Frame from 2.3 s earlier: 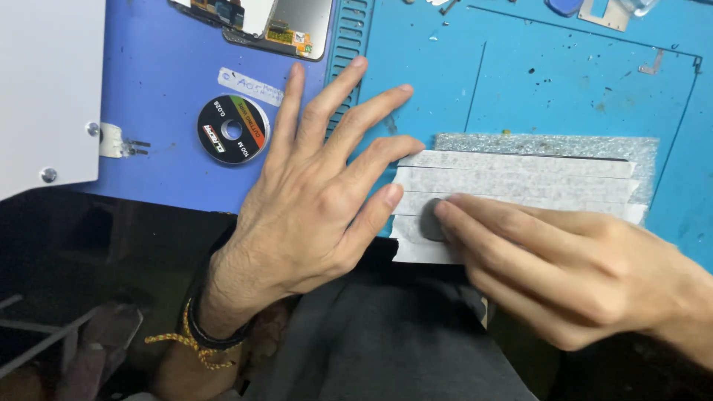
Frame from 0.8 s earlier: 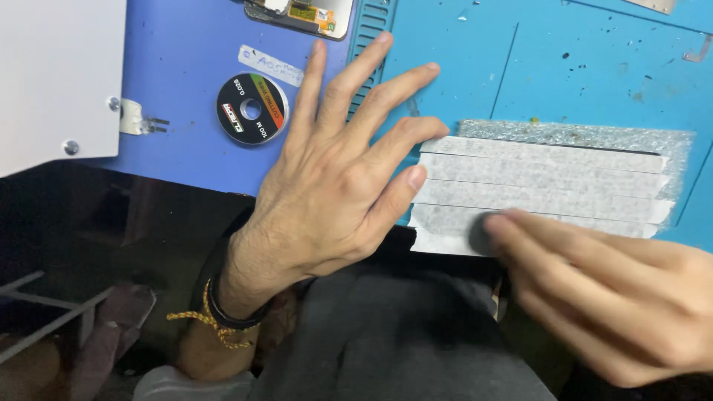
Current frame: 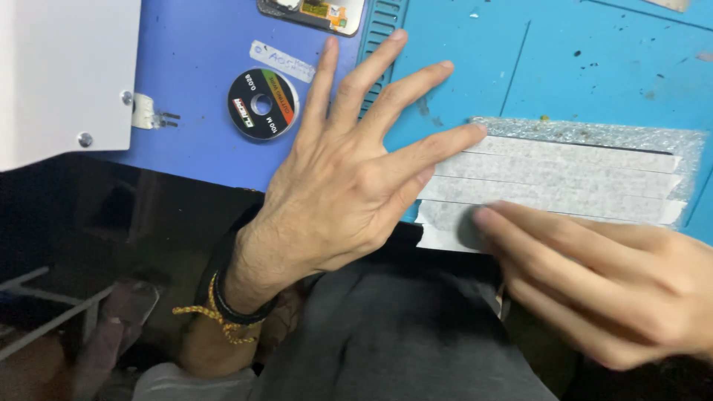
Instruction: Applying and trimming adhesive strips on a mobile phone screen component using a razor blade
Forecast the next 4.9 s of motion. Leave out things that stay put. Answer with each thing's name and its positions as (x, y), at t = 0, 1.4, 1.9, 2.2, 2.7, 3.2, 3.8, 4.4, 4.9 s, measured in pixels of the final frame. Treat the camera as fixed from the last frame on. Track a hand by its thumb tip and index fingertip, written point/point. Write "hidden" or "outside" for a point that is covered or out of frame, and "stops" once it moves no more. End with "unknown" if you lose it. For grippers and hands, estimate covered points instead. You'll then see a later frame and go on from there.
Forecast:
phone screen covered in white tape strips: (551, 197) (543, 199) (543, 197) (546, 194) (539, 202) (534, 199) (556, 203) (556, 203) (568, 201)
metal pry pick: (471, 228) (563, 244) (542, 236) (505, 227) (599, 241) outside outside stops
left hand: (429, 160)/(479, 128) (430, 163)/(486, 135) (424, 162)/(483, 131) (425, 163)/(482, 133) (427, 166)/(484, 132) (452, 181)/(481, 129) (569, 162)/(596, 118) unknown
right hand: (516, 286)/(520, 267) (552, 316)/(545, 278) (607, 312)/(555, 253) (570, 284)/(537, 245) (651, 316)/(605, 251) outside outside (665, 256)/(678, 226) outside

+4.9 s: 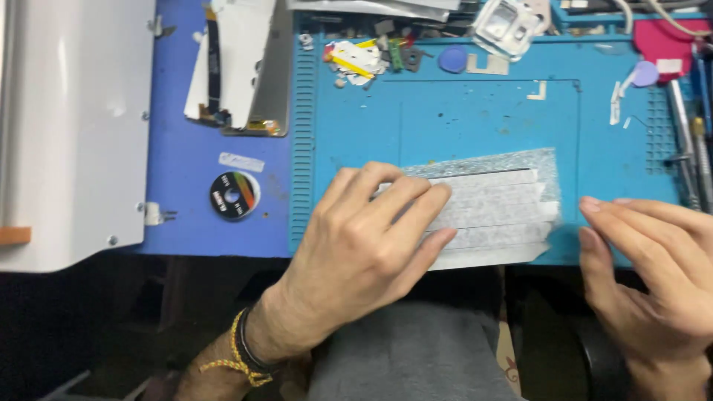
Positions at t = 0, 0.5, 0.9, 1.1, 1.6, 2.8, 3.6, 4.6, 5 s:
phone screen covered in white tape strips: (459, 219) (460, 220) (483, 238) (491, 232) (442, 273) (447, 199) (375, 239) (416, 230) (466, 226)
translucent foam padding sheet: (490, 163) (490, 163) (455, 174) (455, 171) (450, 199) (549, 190) stops
left hand: (445, 227)/(434, 191) (518, 254)/(504, 165) (482, 250)/(507, 196) (472, 236)/(532, 187) (487, 274)/(486, 274) (486, 157)/(479, 152) (408, 199)/(394, 173) (465, 185)/(449, 172) (515, 176)/(509, 176)
right hand: (590, 219)/(585, 210) (595, 203)/(593, 174) (607, 194)/(576, 173) (605, 190)/(570, 173) (572, 200)/(546, 183) (520, 245)/(511, 228) (560, 269)/(544, 238) (618, 246)/(604, 232) (553, 246)/(541, 234)

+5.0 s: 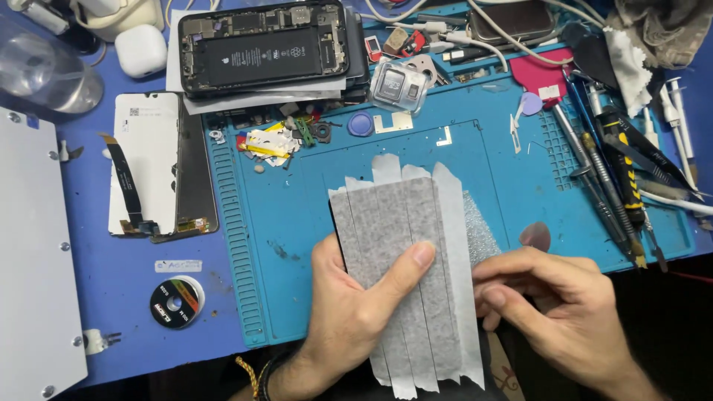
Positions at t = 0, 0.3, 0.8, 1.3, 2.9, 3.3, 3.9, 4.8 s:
phone screen covered in white tape strips: (409, 281) (410, 290) (392, 293) (360, 299) (361, 295) (346, 306) (347, 319) (397, 317)
small metal scissors: hidden hidden hidden hidden hidden (700, 151) (544, 230) (598, 238)
left hand: (425, 248)/(424, 243) (422, 250)/(419, 240) (424, 260)/(404, 204) (376, 278)/(360, 229) (367, 267)/(374, 223) (355, 271)/(346, 241) (353, 282)/(344, 246) (410, 281)/(407, 236)
right hand: (486, 289)/(475, 277) (497, 277)/(479, 267) outside/(712, 204) (707, 188)/outside unknown

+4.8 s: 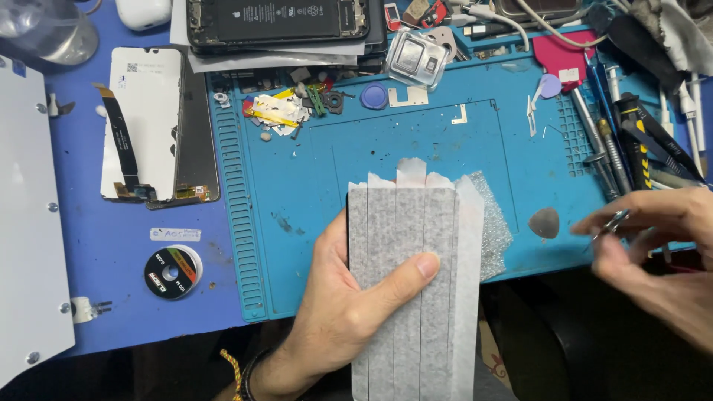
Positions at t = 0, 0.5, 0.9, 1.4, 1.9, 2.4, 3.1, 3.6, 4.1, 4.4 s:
phone screen covered in white tape strips: (412, 295) (420, 302) (421, 297) (421, 298) (421, 296) (421, 296) (422, 304) (427, 312) (422, 309) (422, 308)
small metal scissors: (609, 227) (529, 265) (523, 271) (524, 279) (521, 270) (516, 265) (531, 288) (536, 293) (519, 271) (522, 268)
left hand: (429, 257)/(423, 213) (438, 266)/(445, 241) (439, 265)/(444, 241) (441, 267)/(449, 241) (437, 266)/(444, 238) (439, 266)/(443, 239) (442, 273)/(444, 247) (454, 288)/(453, 258) (451, 281)/(451, 244) (451, 276)/(451, 244)
right hand: (599, 244)/(570, 241) (510, 310)/(521, 275) (496, 315)/(522, 277) (501, 325)/(517, 283) (503, 319)/(532, 295) (495, 314)/(547, 298) (513, 332)/(539, 299) (520, 336)/(502, 287) (499, 317)/(525, 295) (503, 317)/(522, 292)

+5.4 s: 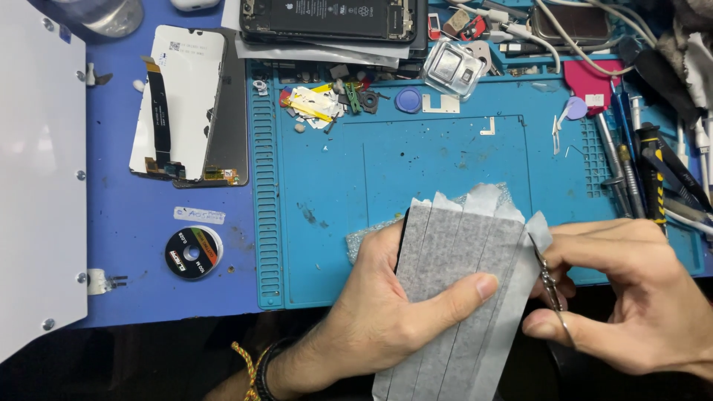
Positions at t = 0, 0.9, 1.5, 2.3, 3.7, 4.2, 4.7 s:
phone screen covered in white tape strips: (457, 312) (457, 307) (460, 315) (464, 325) (441, 320) (308, 346) (232, 365)
small metal scissors: (548, 283) (539, 267) (564, 298) (551, 280) (621, 224) (633, 221) hidden
left hand: (489, 277)/(481, 248) (486, 278)/(481, 247) (490, 291)/(483, 259) (499, 298)/(500, 259) (466, 284)/(465, 261) (305, 300)/(309, 270) (239, 319)/(242, 275)
right hand: (519, 322)/(557, 302) (506, 301)/(541, 284) (552, 343)/(536, 291) (516, 309)/(553, 260) (640, 237)/(631, 202) (546, 201)/(547, 181) (320, 117)/(323, 99)

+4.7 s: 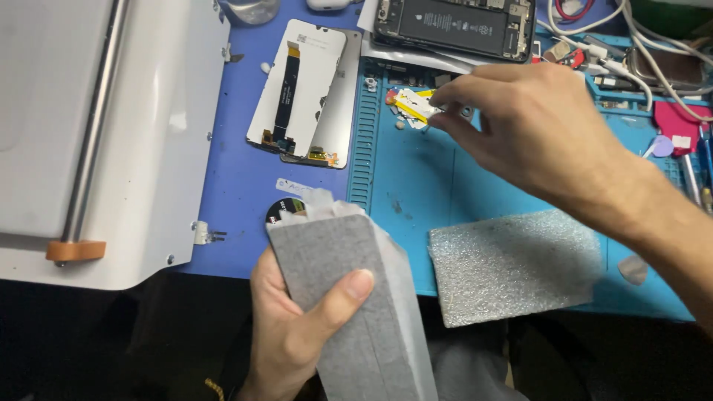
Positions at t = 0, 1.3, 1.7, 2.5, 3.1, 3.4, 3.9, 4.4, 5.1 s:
phone screen covered in white tape strips: (351, 317) (578, 278) (597, 271) (592, 276) (585, 279) (585, 280) (587, 283) (590, 278) (589, 275)
razor blade with yellow edge: (429, 102) (641, 198) (651, 200) (673, 200) (671, 198) (669, 204) (655, 206) (653, 220) (648, 217)
left hand: (365, 277)/(361, 241) (624, 220)/(594, 159) (645, 219)/(619, 158) (641, 221)/(621, 144) (633, 223)/(618, 149) (635, 227)/(616, 149) (639, 230)/(623, 152) (647, 223)/(633, 146) (635, 214)/(623, 150)
right hand: (435, 116)/(441, 101) (645, 199)/(656, 186) (665, 194)/(667, 192) (670, 197)/(667, 195) (665, 199)/(654, 195) (660, 202)/(655, 201) (658, 208)/(651, 193) (646, 218)/(643, 216) (669, 200)/(668, 202)

